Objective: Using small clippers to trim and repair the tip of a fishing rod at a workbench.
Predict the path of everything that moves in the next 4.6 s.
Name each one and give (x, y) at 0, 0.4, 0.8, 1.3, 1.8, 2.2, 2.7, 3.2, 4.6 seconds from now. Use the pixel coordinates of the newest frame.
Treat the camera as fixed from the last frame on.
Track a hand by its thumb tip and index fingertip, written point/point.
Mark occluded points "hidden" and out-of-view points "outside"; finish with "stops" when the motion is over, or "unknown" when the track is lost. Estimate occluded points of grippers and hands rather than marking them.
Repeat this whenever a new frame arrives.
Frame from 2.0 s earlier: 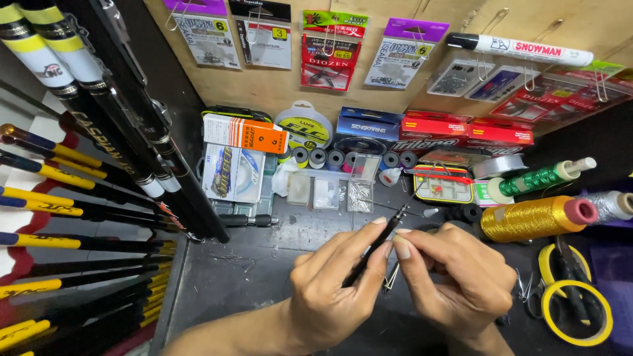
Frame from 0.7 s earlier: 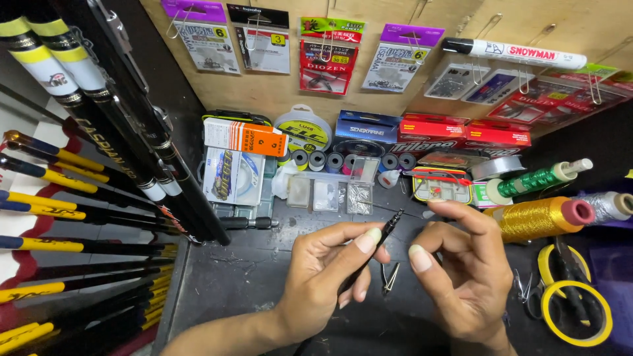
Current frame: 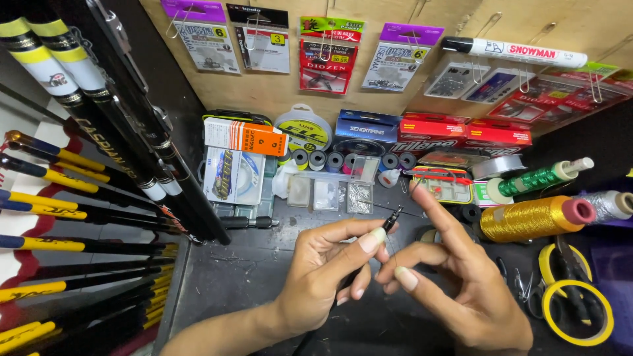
left hand: (372, 243)/(390, 227) (378, 248)/(398, 238) (377, 256)/(386, 235) (372, 249)/(373, 242) (370, 247)/(370, 241) (372, 247)/(370, 242) (372, 245)/(371, 241) (371, 247)/(370, 238) (366, 237)/(364, 235)
right hand: (402, 277)/(415, 187) (405, 242)/(399, 228) (399, 238)/(397, 230) (393, 246)/(393, 239) (403, 249)/(403, 258) (402, 251)/(403, 255) (401, 252)/(401, 255) (398, 254)/(399, 258) (394, 249)/(392, 256)

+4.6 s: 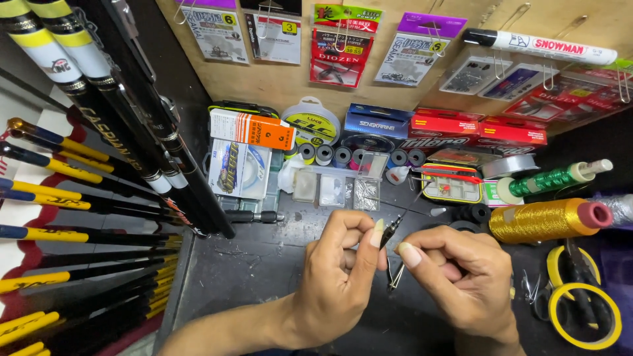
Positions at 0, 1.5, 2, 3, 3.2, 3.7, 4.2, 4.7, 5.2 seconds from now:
black fishing rod tip section: (381, 243) (382, 257) (384, 245) (381, 267) (380, 283) (390, 341) outside outside outside
left hand: (377, 237)/(375, 235) (394, 257)/(391, 231) (392, 256)/(393, 230) (383, 281)/(386, 250) (382, 298)/(384, 267) outside/(394, 327) outside outside/(409, 355) outside/(399, 342)
right hand: (405, 250)/(403, 257) (403, 237)/(408, 245) (420, 250)/(423, 260) (420, 285)/(420, 295) (424, 306)/(421, 312) outside outside/(445, 355) outside/(438, 353) outside/(444, 352)

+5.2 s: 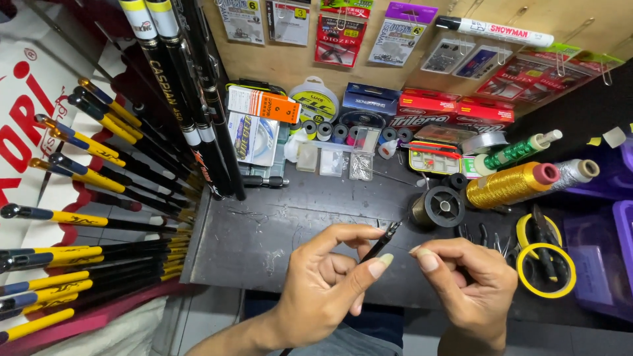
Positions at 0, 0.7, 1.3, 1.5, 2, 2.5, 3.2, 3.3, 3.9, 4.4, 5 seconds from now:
black fishing rod tip section: (374, 252) (377, 250) (378, 244) (378, 235) (377, 232) (379, 234) (379, 236) (377, 240) stops
left hand: (381, 268)/(382, 233) (382, 264)/(391, 234) (388, 255)/(389, 226) (381, 246)/(386, 225) (381, 244)/(385, 220) (377, 243)/(389, 227) (377, 245)/(390, 241) (384, 251)/(382, 239) (382, 249)/(380, 247) (383, 251)/(380, 240) (382, 252)/(371, 245)
right hand: (423, 253)/(417, 253) (428, 248)/(423, 250) (431, 242)/(425, 245) (428, 238)/(422, 240) (429, 235)/(423, 238) (430, 234)/(426, 239) (434, 237)/(428, 241) stops

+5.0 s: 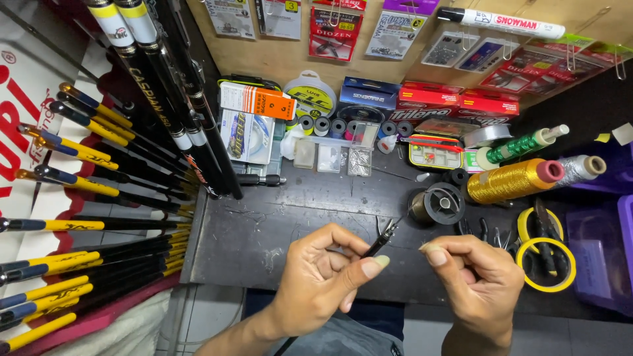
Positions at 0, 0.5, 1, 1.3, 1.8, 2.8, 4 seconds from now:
black fishing rod tip section: (371, 253) (372, 252) (375, 257) (365, 254) (361, 242) (356, 255) (355, 245)
small metal nail clippers: (382, 225) (382, 225) (382, 225) (382, 225) (382, 225) (423, 260) (397, 248)
left hand: (377, 266)/(366, 257) (377, 264)/(370, 257) (380, 269)/(382, 250) (392, 260)/(383, 248) (384, 244)/(378, 248) (380, 248)/(374, 248) (370, 238)/(372, 228)
right hand: (433, 247)/(427, 252) (431, 247)/(426, 251) (423, 249)/(419, 253) (413, 249)/(409, 256) (410, 240)/(404, 235) (426, 277)/(453, 248) (394, 271)/(423, 254)

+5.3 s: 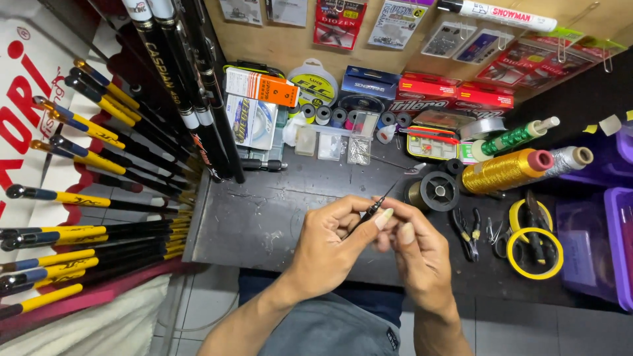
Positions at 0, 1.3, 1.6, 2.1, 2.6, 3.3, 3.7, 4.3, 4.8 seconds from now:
black fishing rod tip section: (363, 220) (362, 212) (345, 197) (327, 185) (337, 186) (337, 185) (341, 184) (335, 185) (340, 187)
left hand: (385, 220)/(385, 217) (362, 218)/(362, 207) (345, 205)/(345, 195) (330, 192)/(328, 183) (337, 197)/(335, 186) stops
right hand: (404, 232)/(383, 202) (416, 233)/(413, 238) (420, 252)/(414, 258) (473, 273)/(469, 283) (420, 215)/(417, 209) (373, 184)/(374, 187) (375, 188)/(374, 186) (367, 188)/(371, 189) (367, 189)/(368, 181)

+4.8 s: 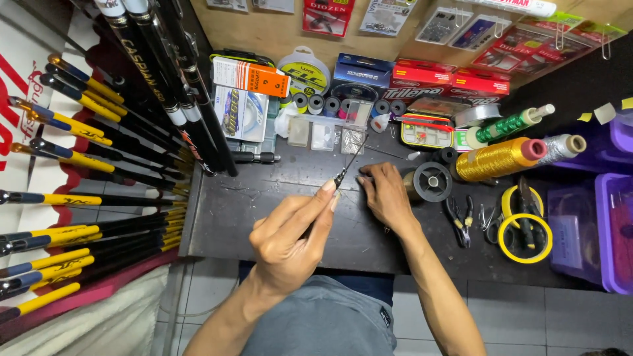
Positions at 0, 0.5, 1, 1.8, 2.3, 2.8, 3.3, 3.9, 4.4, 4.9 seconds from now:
black fishing rod tip section: (332, 188) (332, 189) (331, 190) (340, 199) (349, 213) (361, 226) (366, 230) (350, 247) (362, 228) (364, 236)
left hand: (332, 197)/(331, 186) (332, 198)/(329, 187) (330, 200)/(334, 188) (341, 211)/(338, 198) (348, 225)/(347, 212) (360, 238)/(359, 225) (377, 263)/(363, 232) (357, 250)/(361, 227) (348, 238)/(362, 226) (360, 240)/(369, 226)
right hand: (362, 179)/(363, 171) (372, 192)/(371, 193) (469, 189)/(465, 180) (596, 174)/(592, 178) (510, 214)/(515, 217) (428, 208)/(429, 203) (368, 235)/(364, 238) (378, 242)/(375, 243) (392, 220)/(398, 215) (382, 211)/(385, 212)

